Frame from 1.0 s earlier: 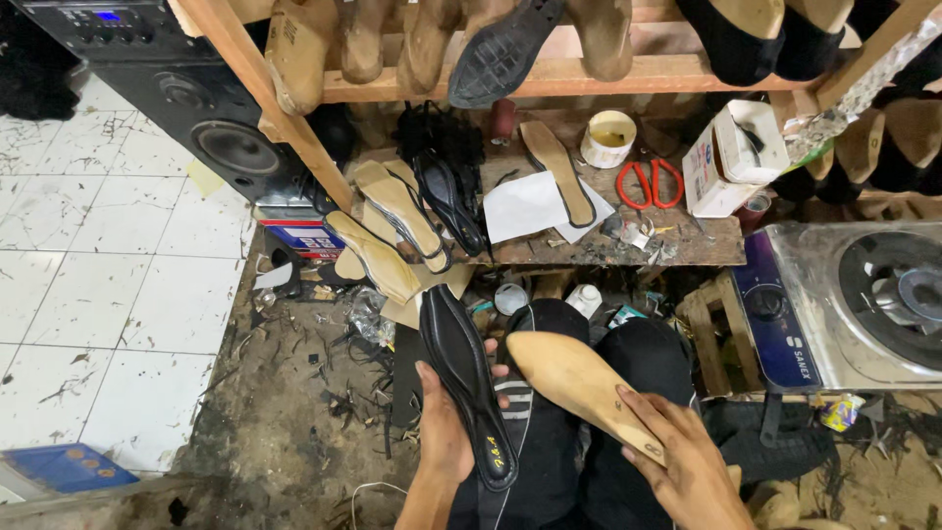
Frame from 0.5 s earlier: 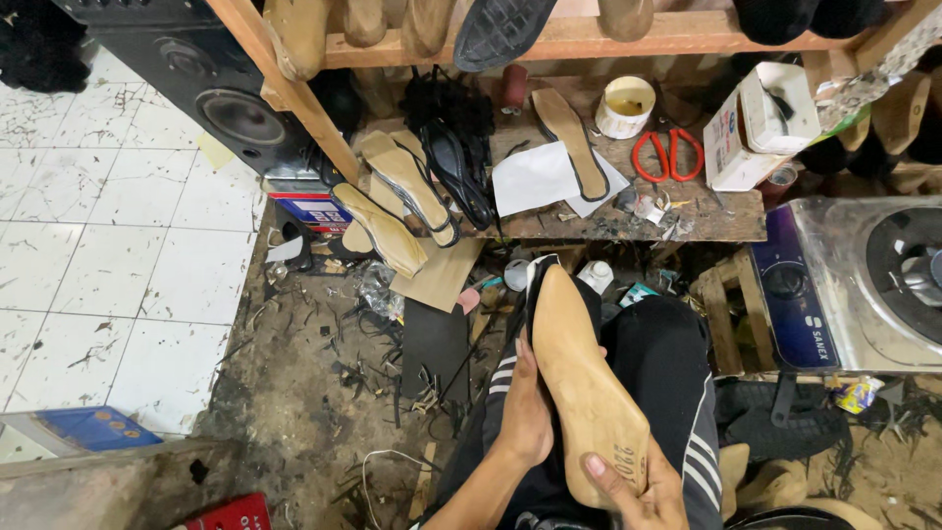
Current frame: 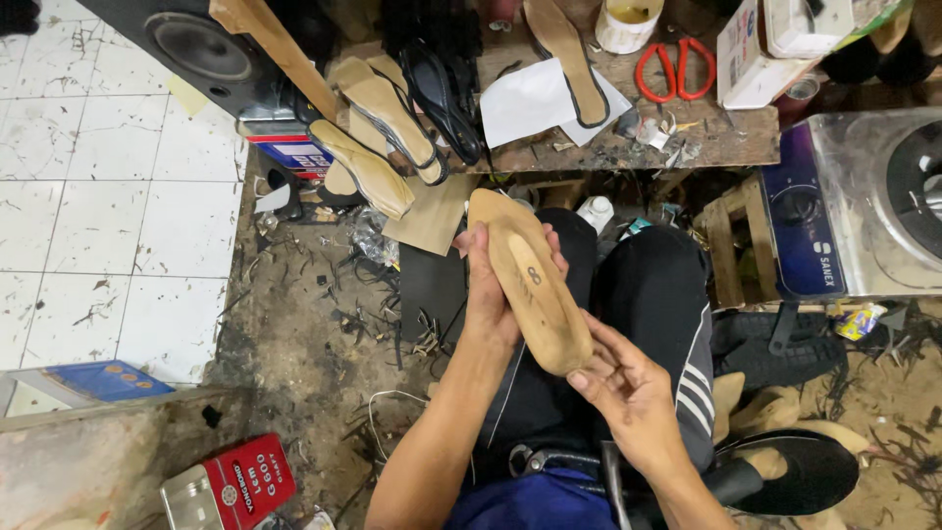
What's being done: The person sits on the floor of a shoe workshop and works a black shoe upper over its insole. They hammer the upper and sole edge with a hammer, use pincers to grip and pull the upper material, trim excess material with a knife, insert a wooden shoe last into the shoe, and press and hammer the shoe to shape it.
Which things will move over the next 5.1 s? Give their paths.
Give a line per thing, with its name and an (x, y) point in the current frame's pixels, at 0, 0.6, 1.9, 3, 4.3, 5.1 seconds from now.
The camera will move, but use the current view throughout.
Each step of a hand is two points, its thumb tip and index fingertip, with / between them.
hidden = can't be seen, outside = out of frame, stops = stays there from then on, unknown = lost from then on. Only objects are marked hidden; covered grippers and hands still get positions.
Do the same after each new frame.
wooden shoe last: (527, 283) (535, 263) (603, 245) (611, 258) (597, 229) (617, 241)
black insole with tan underside: (498, 214) (470, 186) (586, 233) (606, 249) (597, 221) (615, 234)
left hand: (475, 225)/(542, 226) (515, 220)/(538, 201) (539, 261)/(528, 213) (542, 266)/(531, 219) (536, 247)/(526, 204) (538, 262)/(522, 215)
right hand: (579, 376)/(584, 317) (608, 373)/(637, 309) (588, 271)/(586, 242) (722, 256)/(720, 258) (676, 82)/(671, 77) (520, 223)/(521, 213)

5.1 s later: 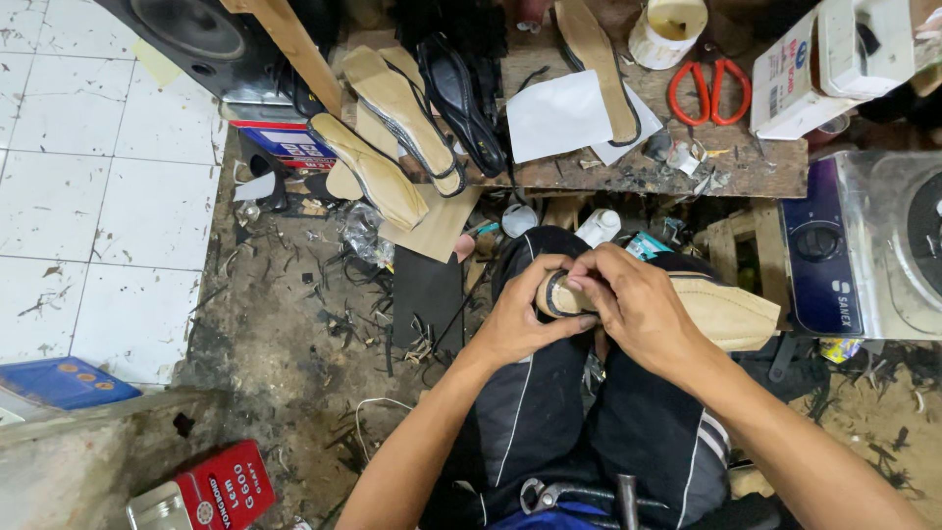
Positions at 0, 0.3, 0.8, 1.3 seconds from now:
wooden shoe last: (692, 317) (682, 310) (652, 326) (665, 325)
black insole with tan underside: (689, 308) (679, 302) (652, 317) (665, 316)
metal hammer: (627, 502) (627, 502) (627, 502) (704, 412)
right hand: (580, 284)/(582, 273) (575, 293)/(577, 277) (673, 418)/(688, 391) (687, 445)/(700, 408)

